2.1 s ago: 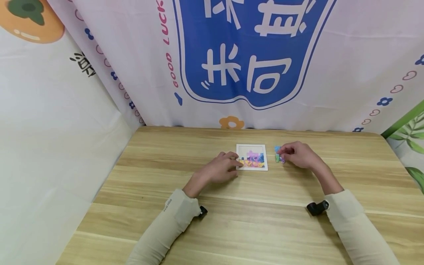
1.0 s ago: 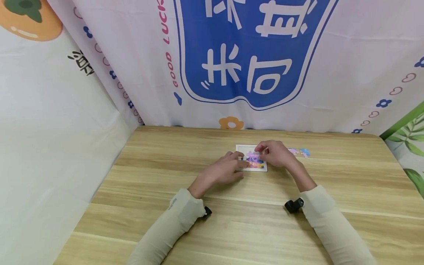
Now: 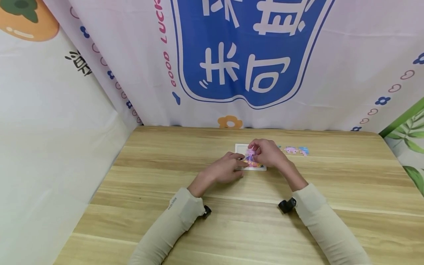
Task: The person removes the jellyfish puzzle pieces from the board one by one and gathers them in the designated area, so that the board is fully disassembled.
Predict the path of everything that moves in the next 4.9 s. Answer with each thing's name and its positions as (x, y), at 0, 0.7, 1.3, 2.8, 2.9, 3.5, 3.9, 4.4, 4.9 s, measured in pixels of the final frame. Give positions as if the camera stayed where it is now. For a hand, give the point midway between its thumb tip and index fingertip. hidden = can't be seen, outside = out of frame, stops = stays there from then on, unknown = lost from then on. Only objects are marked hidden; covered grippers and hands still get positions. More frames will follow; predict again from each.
pink-purple jellyfish puzzle piece: (250, 155) (254, 155) (271, 154) (291, 159) stops
left hand: (240, 169) (240, 169) (240, 169) (240, 169) (240, 169) (241, 170) (247, 169) stops
right hand: (246, 154) (249, 151) (266, 150) (287, 156) (287, 157) (275, 154) (263, 154) (255, 156) (255, 157)

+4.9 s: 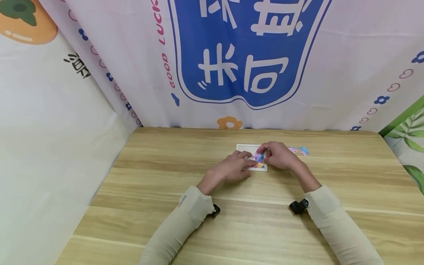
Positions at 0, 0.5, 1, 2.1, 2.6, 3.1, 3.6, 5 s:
blue and purple puzzle piece: (260, 158) (260, 156) (259, 157) (293, 155) (305, 158) (305, 160) stops
right hand: (254, 157) (253, 156) (254, 153) (287, 151) (299, 154) (298, 157) (299, 159) (238, 161)

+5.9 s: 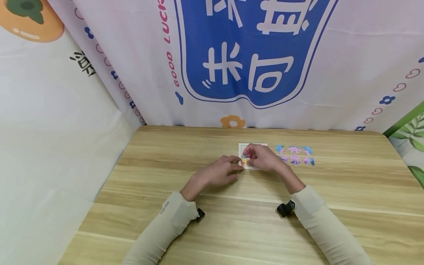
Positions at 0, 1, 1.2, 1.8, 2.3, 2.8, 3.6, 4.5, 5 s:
yellow corner puzzle piece: (245, 162) (256, 164) (259, 164) (275, 169) (286, 170) (287, 170) (285, 171) hidden hidden
right hand: (241, 160) (251, 161) (254, 161) (268, 163) (278, 165) (280, 165) (278, 168) (260, 163) (253, 162)

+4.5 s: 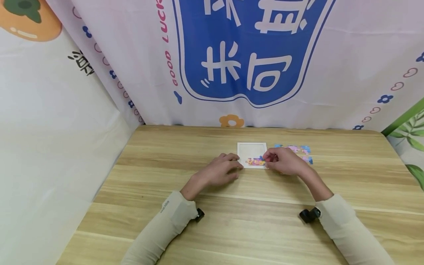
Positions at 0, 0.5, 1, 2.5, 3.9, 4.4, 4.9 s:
pink and orange puzzle piece: (252, 161) (252, 161) (253, 162) (263, 161) (295, 169) stops
right hand: (259, 163) (252, 161) (249, 162) (261, 158) (289, 166) stops

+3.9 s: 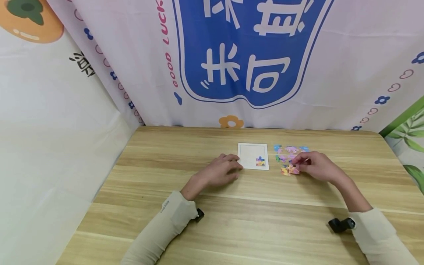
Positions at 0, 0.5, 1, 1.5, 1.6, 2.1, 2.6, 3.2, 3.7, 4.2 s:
right hand: (288, 166) (290, 168) (289, 167) (286, 166) (284, 167) (278, 167) (275, 167) (261, 161) (256, 162) (257, 159)

